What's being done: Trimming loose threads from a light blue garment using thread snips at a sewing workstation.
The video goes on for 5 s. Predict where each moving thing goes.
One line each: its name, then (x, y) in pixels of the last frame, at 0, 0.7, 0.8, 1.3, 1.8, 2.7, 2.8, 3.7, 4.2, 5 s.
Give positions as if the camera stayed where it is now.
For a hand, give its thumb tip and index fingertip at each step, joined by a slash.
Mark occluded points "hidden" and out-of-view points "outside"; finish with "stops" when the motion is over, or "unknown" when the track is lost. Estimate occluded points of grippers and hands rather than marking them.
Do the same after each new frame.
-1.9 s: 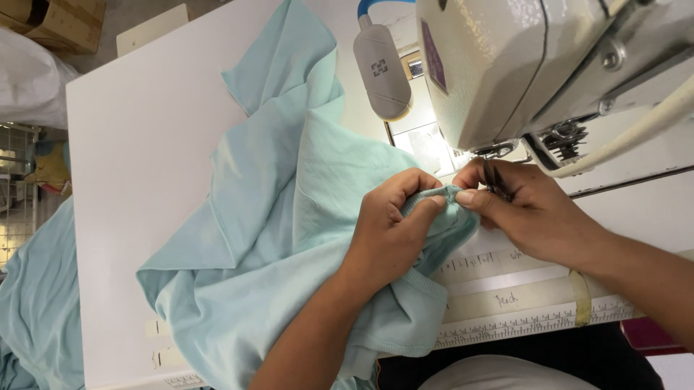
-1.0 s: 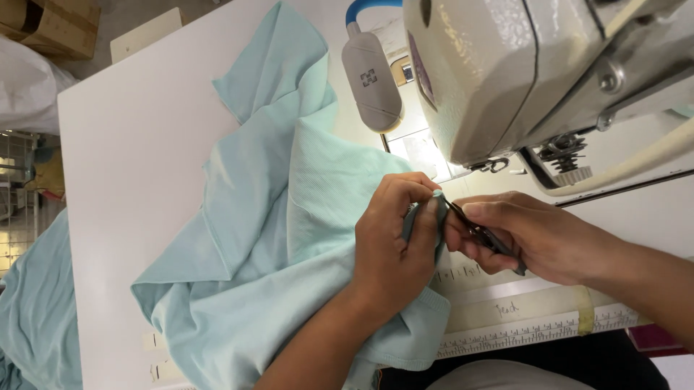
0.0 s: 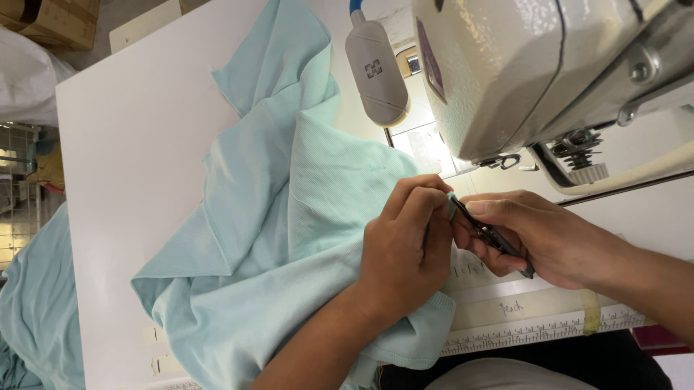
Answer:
black thread snips: (490, 235) (492, 233) (495, 233) (493, 167) (499, 183) (500, 187) (500, 188) (504, 206) (515, 203) (526, 197)
left hand: (434, 212)/(443, 213) (444, 208)/(451, 212) (441, 203)/(447, 207) (435, 186)/(430, 184) (437, 187)/(429, 201) (435, 196)/(428, 204) (428, 201)/(430, 204) (441, 192)/(444, 195) (440, 193)/(445, 192) (443, 190)/(445, 186)
right hand: (470, 204)/(468, 249) (473, 200)/(477, 248) (476, 201)/(476, 248) (457, 182)/(460, 175) (453, 187)/(450, 190) (455, 196)/(454, 197) (455, 197)/(453, 205) (464, 193)/(459, 187) (471, 191)/(470, 179) (484, 193)/(498, 208)

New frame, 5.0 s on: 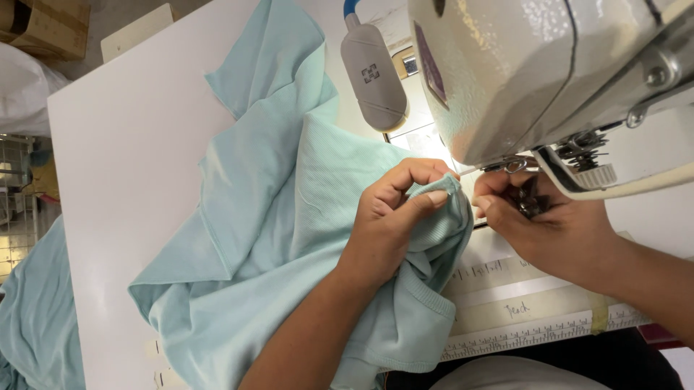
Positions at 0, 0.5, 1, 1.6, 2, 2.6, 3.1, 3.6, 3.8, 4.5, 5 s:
black thread snips: (527, 198) (518, 186) (519, 184) (507, 234) (526, 220) (523, 190) (522, 180) (498, 200) (502, 194) (505, 236) (520, 232)
left hand: (443, 195)/(445, 191) (445, 195)/(442, 191) (456, 205)/(446, 209) (452, 208)/(439, 218) (448, 203)/(433, 211) (447, 204)/(444, 202) (443, 207)/(443, 208) (420, 177)/(421, 178) (421, 175)/(419, 162) (435, 199)/(443, 180) (443, 203)/(447, 184)
right hand: (484, 196)/(498, 211) (472, 195)/(461, 184) (475, 193)/(464, 192) (464, 202)/(461, 194) (489, 195)/(483, 199) (478, 191)/(469, 196) (481, 188)/(473, 191) (455, 209)/(462, 216) (457, 204)/(465, 212) (470, 201)/(469, 194) (475, 200)/(477, 209)

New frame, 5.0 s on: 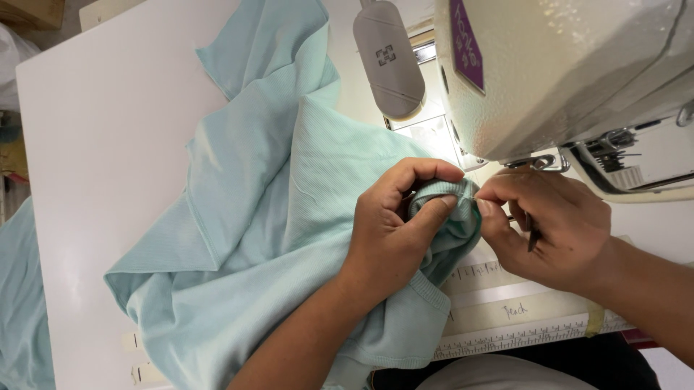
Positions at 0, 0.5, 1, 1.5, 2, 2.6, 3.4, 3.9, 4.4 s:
light blue garment: (288, 211) (289, 213) (291, 214) (293, 215) (294, 217) (376, 267) (289, 254) (290, 228) (298, 231)
black thread snips: (531, 232) (536, 194) (523, 187) (525, 187) (527, 185) (529, 240) (468, 298) (499, 287) (523, 221)
left hand: (453, 199)/(458, 179) (451, 197)/(450, 172) (447, 192)/(444, 173) (440, 194)/(433, 174) (432, 206)/(442, 177) (472, 332)/(494, 331) (417, 197)/(430, 154) (423, 192)/(436, 153) (443, 205)/(453, 164)
right hand: (487, 197)/(487, 207) (485, 192)/(484, 199) (474, 199)/(464, 191) (480, 202)/(467, 193) (484, 197)/(471, 184) (494, 245)/(466, 249) (458, 266)/(431, 231) (468, 251)/(446, 221) (486, 200)/(491, 212)

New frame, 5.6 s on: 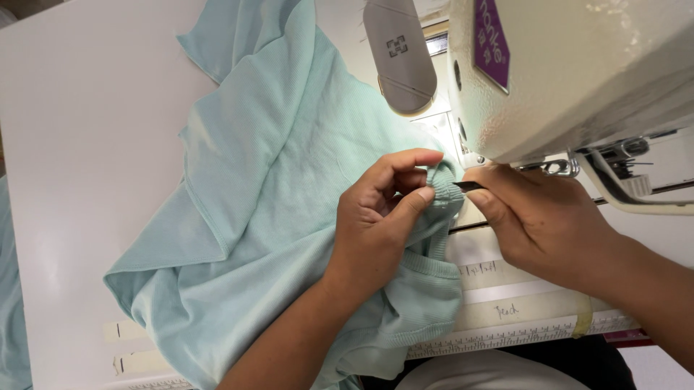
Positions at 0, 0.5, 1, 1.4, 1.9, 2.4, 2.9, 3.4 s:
black thread snips: (473, 186) (465, 199) (484, 199) (502, 221) (516, 185) (511, 185) (511, 181) (515, 179)
left hand: (429, 190)/(439, 159) (432, 190)/(439, 158) (432, 191)/(440, 160) (442, 207)/(445, 186) (430, 207)/(442, 186) (432, 210)/(439, 191) (430, 212)/(439, 187) (415, 188)/(429, 195)
right hand: (476, 198)/(469, 187) (468, 209)/(470, 201) (456, 210)/(468, 196) (465, 214)/(454, 164) (468, 194)/(467, 201) (464, 186)/(452, 190) (468, 184)/(458, 182) (471, 182)/(459, 172)

